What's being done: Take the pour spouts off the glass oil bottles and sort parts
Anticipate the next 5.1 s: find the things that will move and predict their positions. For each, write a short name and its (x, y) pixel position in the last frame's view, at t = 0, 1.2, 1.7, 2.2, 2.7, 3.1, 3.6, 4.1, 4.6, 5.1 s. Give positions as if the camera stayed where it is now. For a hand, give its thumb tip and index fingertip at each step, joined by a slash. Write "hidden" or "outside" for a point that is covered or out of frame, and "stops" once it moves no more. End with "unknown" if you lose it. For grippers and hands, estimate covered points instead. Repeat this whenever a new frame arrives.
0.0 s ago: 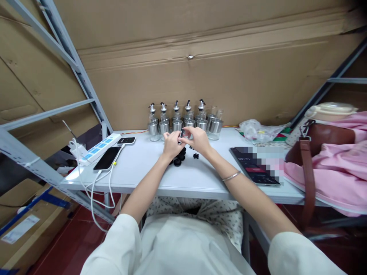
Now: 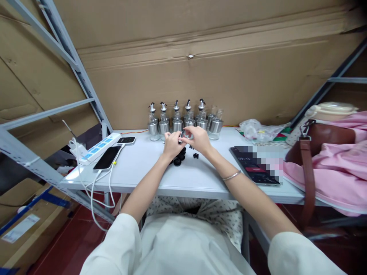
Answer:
black spout lever: hidden (202, 139) (202, 144) (201, 145) (199, 146) (199, 148) stops
right hand: (178, 138)/(182, 133) (204, 140)/(201, 140) (206, 145)/(201, 144) (204, 144)/(199, 143) (198, 144)/(197, 144) (194, 144)/(194, 143) (195, 144)/(194, 145) (198, 145)/(197, 143) (197, 144)/(196, 142) (192, 143)/(192, 143)

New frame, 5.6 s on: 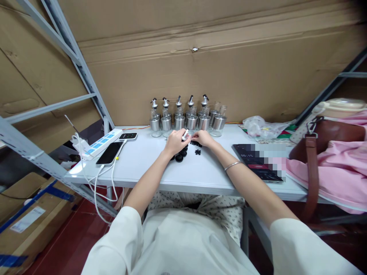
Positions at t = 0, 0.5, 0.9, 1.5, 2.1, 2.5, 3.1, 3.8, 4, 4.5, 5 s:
small black spout tip cap: hidden hidden hidden hidden hidden (192, 136) (197, 143) (198, 148) (197, 148) hidden hidden
left hand: (189, 137)/(185, 139) (189, 137)/(185, 139) (189, 137)/(186, 139) (191, 137)/(186, 139) (193, 139)/(187, 141) (190, 139)/(188, 140) (189, 138)/(189, 137) (189, 138)/(188, 138) (189, 138)/(188, 139) (190, 138)/(188, 139) (192, 134)/(192, 126)
right hand: (192, 139)/(192, 139) (193, 139)/(193, 140) (192, 140)/(196, 134) (193, 127)/(196, 133) (187, 130)/(195, 136) (188, 130)/(198, 135) (196, 143)/(198, 146) (197, 149)/(200, 150) (197, 148)/(199, 151) (191, 147)/(198, 149) (188, 131)/(188, 136)

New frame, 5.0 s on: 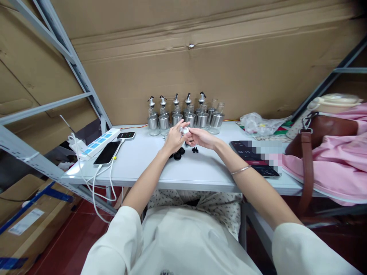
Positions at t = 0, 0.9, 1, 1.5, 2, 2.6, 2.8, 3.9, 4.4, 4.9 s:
steel pour spout: (185, 131) (188, 126) (186, 125) (180, 125) (177, 127) (175, 130) (176, 130) (166, 137) stops
black ribbed spout stopper: hidden hidden hidden (184, 125) (184, 127) (185, 127) (186, 126) (189, 133) (184, 138) (185, 137)
left hand: (190, 132)/(190, 124) (183, 121)/(180, 133) (182, 120)/(179, 132) (177, 119)/(172, 131) (176, 119)/(170, 130) (178, 121)/(174, 132) (179, 121)/(177, 132) (165, 134)/(164, 134) (168, 133)/(167, 134) (168, 134)/(167, 134)
right hand: (185, 129)/(185, 135) (190, 117)/(194, 133) (190, 118)/(192, 134) (182, 128)/(183, 128) (182, 130)/(181, 127) (186, 129)/(184, 127) (186, 128)/(185, 127) (190, 130)/(189, 136) (184, 134)/(185, 141) (183, 134)/(184, 139)

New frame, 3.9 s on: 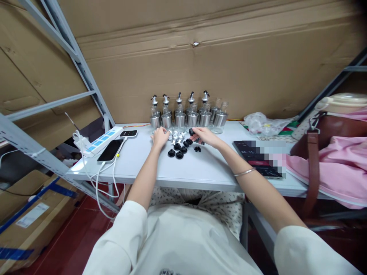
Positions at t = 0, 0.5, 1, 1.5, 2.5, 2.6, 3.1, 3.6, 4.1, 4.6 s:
black ribbed spout stopper: (192, 132) (187, 136) (187, 136) (184, 139) stops
round black spout collar: (189, 142) hidden hidden hidden hidden hidden (190, 147) (190, 156) (186, 155) (186, 155)
right hand: (192, 129)/(192, 135) (186, 133)/(188, 140) (185, 133)/(187, 138) (184, 136)/(187, 142) (184, 139)/(187, 140) (185, 138)/(187, 140) (193, 150)/(191, 145) (191, 159)/(190, 152) (191, 157)/(189, 150) (193, 145)/(196, 145)

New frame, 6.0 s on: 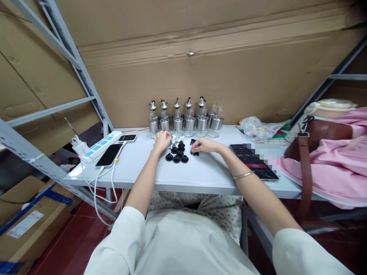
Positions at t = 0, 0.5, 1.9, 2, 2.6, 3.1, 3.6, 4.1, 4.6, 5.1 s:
glass oil bottle with steel sleeve: (202, 123) (202, 123) (187, 116) (187, 120) (199, 135) (198, 136) (193, 123) (206, 123) (202, 123) (203, 121)
steel pour spout: (202, 102) (202, 102) (198, 92) (205, 100) (216, 97) (212, 106) (207, 114) (215, 114) (206, 117) (208, 117)
left hand: (170, 137)/(171, 138) (170, 137)/(170, 137) (192, 126)/(182, 114) (191, 128)/(183, 117) (200, 156)/(203, 148) (192, 152)/(204, 149) (202, 138)/(193, 130) (176, 127)/(174, 124) (172, 127)/(171, 124) (176, 129)/(175, 124)
right hand: (193, 152)/(191, 154) (190, 140)/(189, 140) (196, 91)/(193, 82) (189, 99)/(188, 94) (209, 79)/(213, 103) (227, 75)/(220, 100) (193, 115)/(195, 118) (209, 113)/(209, 116) (201, 116)/(203, 117) (204, 118)/(207, 113)

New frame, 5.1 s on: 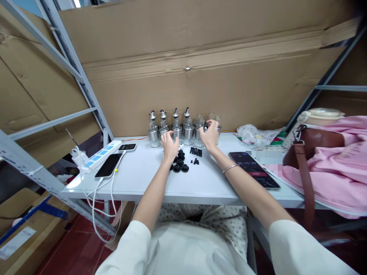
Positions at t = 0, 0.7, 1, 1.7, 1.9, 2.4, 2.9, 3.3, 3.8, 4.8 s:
steel pour spout: (206, 126) (185, 139) (186, 141) (186, 143) (185, 142) (185, 142) (185, 142) (186, 143) (188, 145) (186, 141)
black spout lever: hidden hidden hidden (196, 133) (199, 141) (205, 152) stops
left hand: (176, 138)/(174, 133) (184, 143)/(186, 139) (187, 146)/(186, 146) (189, 145)/(187, 148) (188, 144)/(185, 147) (187, 143)/(184, 146) (188, 144)/(185, 147) (193, 145)/(187, 148) (196, 146)/(188, 151) (183, 141)/(188, 141)
right hand: (202, 127)/(205, 121) (184, 138)/(183, 133) (182, 141)/(184, 137) (190, 133)/(192, 140) (194, 141)/(200, 143) (209, 153)/(206, 151) (206, 152)/(203, 150) (196, 140)/(198, 144) (190, 139)/(193, 143) (189, 139)/(199, 145)

